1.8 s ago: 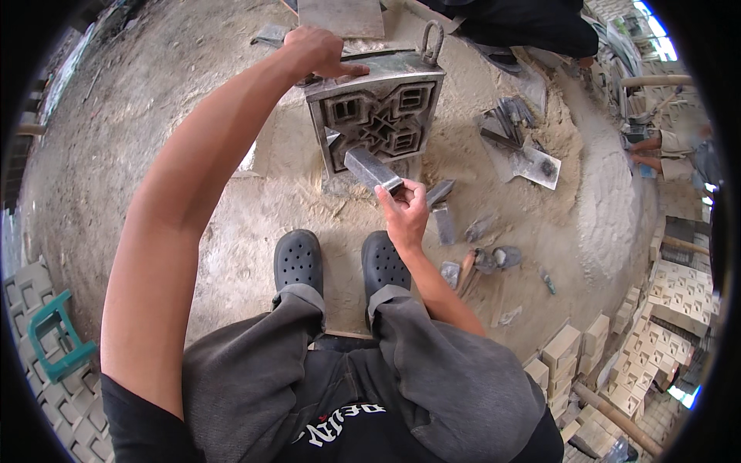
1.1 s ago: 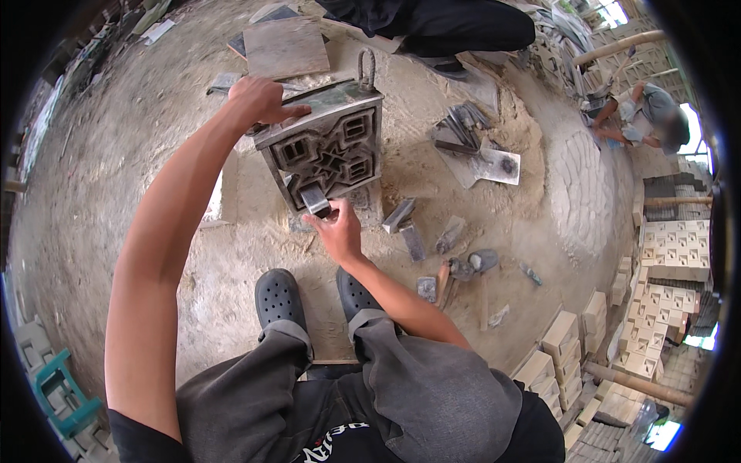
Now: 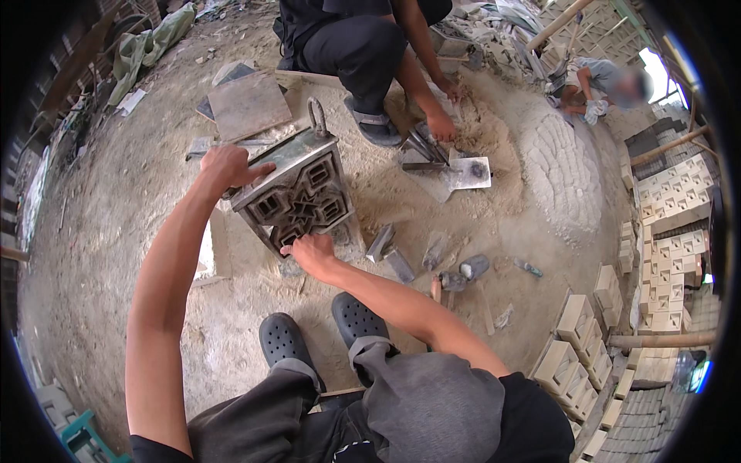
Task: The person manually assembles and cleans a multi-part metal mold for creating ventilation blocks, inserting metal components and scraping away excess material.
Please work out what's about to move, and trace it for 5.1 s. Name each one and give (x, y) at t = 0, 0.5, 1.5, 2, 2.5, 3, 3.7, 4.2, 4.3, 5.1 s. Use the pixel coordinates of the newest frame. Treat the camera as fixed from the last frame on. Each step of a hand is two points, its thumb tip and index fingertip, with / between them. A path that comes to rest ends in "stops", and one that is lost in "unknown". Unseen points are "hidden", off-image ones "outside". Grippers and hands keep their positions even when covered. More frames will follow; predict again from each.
triangular metal insert: (380, 242) (380, 242) (380, 242) (374, 246) (382, 252) (384, 264) (388, 265) (375, 210) (366, 198) (344, 188)
right hand: (287, 253)/(306, 258) (282, 249)/(301, 248) (288, 246)/(315, 246) (372, 225)/(392, 230) (386, 244)/(398, 232) (391, 258)/(396, 247) (398, 259)/(403, 262) (388, 225)/(393, 227) (379, 212)/(385, 214) (338, 197)/(353, 188)

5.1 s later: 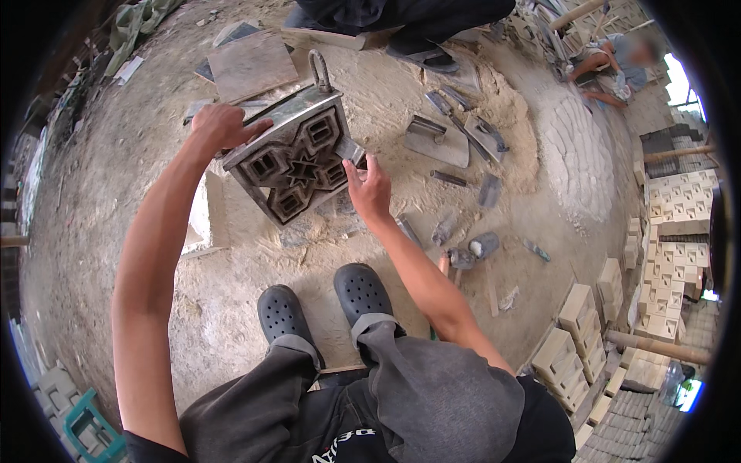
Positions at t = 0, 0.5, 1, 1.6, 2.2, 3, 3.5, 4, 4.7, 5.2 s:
triangular metal insert: (409, 230) (409, 230) (409, 230) (409, 230) (409, 230) (409, 230) (409, 230) (397, 244) (409, 257) (300, 246)
right hand: (345, 162)/(361, 152) (338, 152)/(360, 138) (345, 151)/(355, 155) (335, 143)/(357, 124) (342, 153)/(360, 135) (337, 142)/(338, 144) (385, 209)/(393, 197) (391, 231)/(399, 217) (429, 252)/(434, 238) (364, 227)/(369, 221)

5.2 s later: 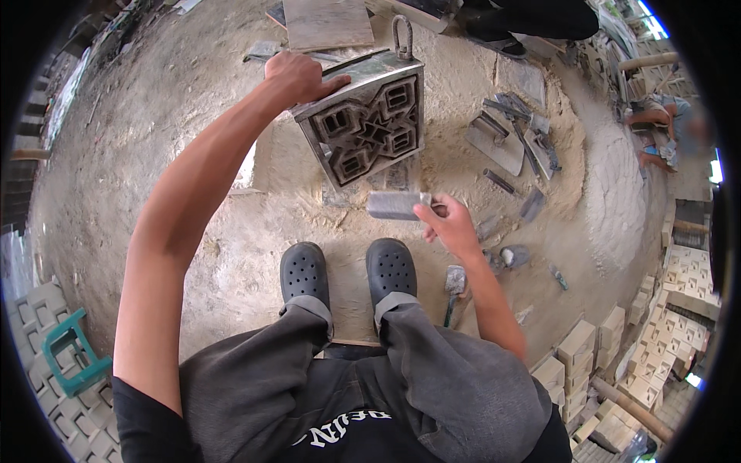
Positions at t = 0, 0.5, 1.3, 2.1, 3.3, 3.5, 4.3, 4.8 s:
triangular metal insert: (398, 206) (359, 179) (346, 170) (342, 165) (339, 159) hidden hidden hidden
right hand: (419, 207)/(422, 202) (384, 184)/(372, 188) (358, 174)/(344, 186) (339, 182)/(350, 160) (329, 158)/(352, 167) (338, 155)/(365, 161) (371, 150)/(400, 146) (373, 143)/(398, 151)

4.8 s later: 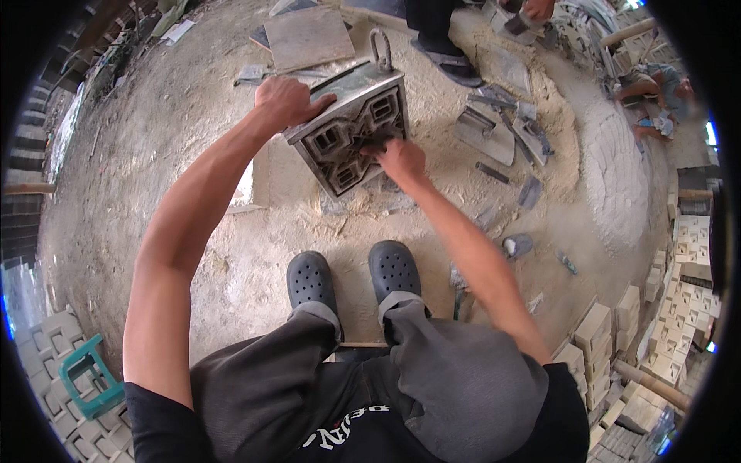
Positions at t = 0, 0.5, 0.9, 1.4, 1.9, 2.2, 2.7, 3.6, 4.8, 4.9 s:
square patterned metal mold: (350, 131) (348, 129) (351, 131) (368, 146) (364, 147) (361, 145) (352, 125) (356, 152) (368, 154) (367, 153)
left hand: (340, 97)/(291, 113) (332, 96)/(286, 116) (297, 99)/(280, 112) (333, 120)/(318, 118) (328, 145)/(337, 167) (327, 148)/(339, 163) (296, 122)/(298, 128) (319, 167)/(316, 156) (320, 144)/(318, 156) (321, 143)/(314, 147)
right hand: (362, 151)/(387, 155) (342, 153)/(370, 158) (388, 37)/(407, 45) (381, 92)/(420, 94) (404, 88)/(419, 98) (403, 89)/(421, 93) (408, 88)/(407, 86) (414, 201)/(422, 195) (409, 162)/(421, 165) (409, 161)/(420, 159)

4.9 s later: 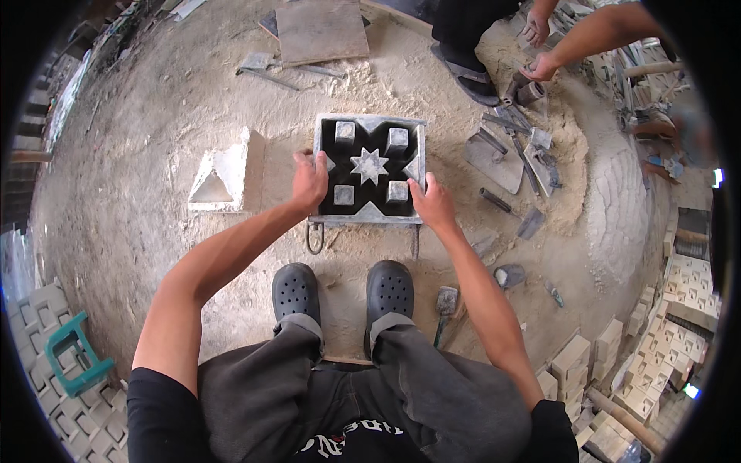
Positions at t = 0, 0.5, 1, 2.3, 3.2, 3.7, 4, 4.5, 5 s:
left hand: (322, 150)/(315, 153) (344, 141)/(356, 127) (340, 150)/(351, 127) (338, 153)/(325, 112) (340, 168)/(318, 120) (339, 164)/(322, 117) (340, 149)/(340, 125) (333, 147)/(332, 126) (339, 149)/(338, 127)
right hand: (413, 180)/(424, 179) (411, 178)/(411, 154) (414, 185)/(417, 152) (426, 175)/(423, 155) (416, 179)/(414, 157) (417, 170)/(416, 153) (403, 146)/(405, 129) (406, 152)/(407, 131) (408, 150)/(409, 130)

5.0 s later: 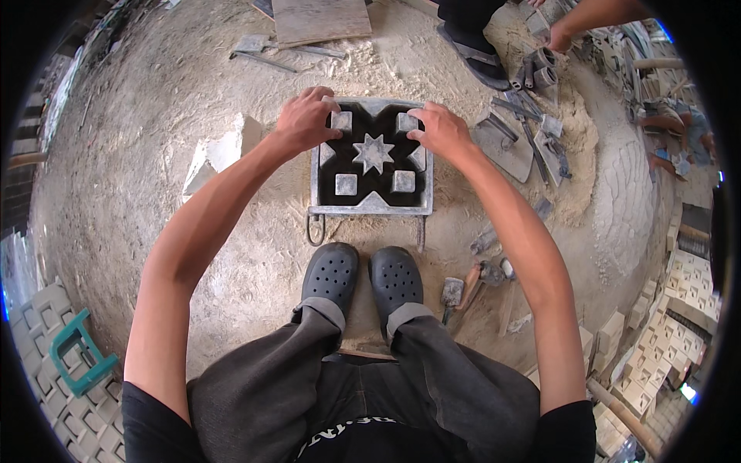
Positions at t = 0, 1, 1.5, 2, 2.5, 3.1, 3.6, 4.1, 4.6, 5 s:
left hand: (338, 134)/(336, 111) (337, 192)/(348, 167) (320, 175)/(320, 163) (341, 131)/(310, 138) unknown
right hand: (411, 135)/(412, 113) (406, 197)/(406, 173) (475, 319)/(476, 319) (562, 331)/(550, 332) unknown

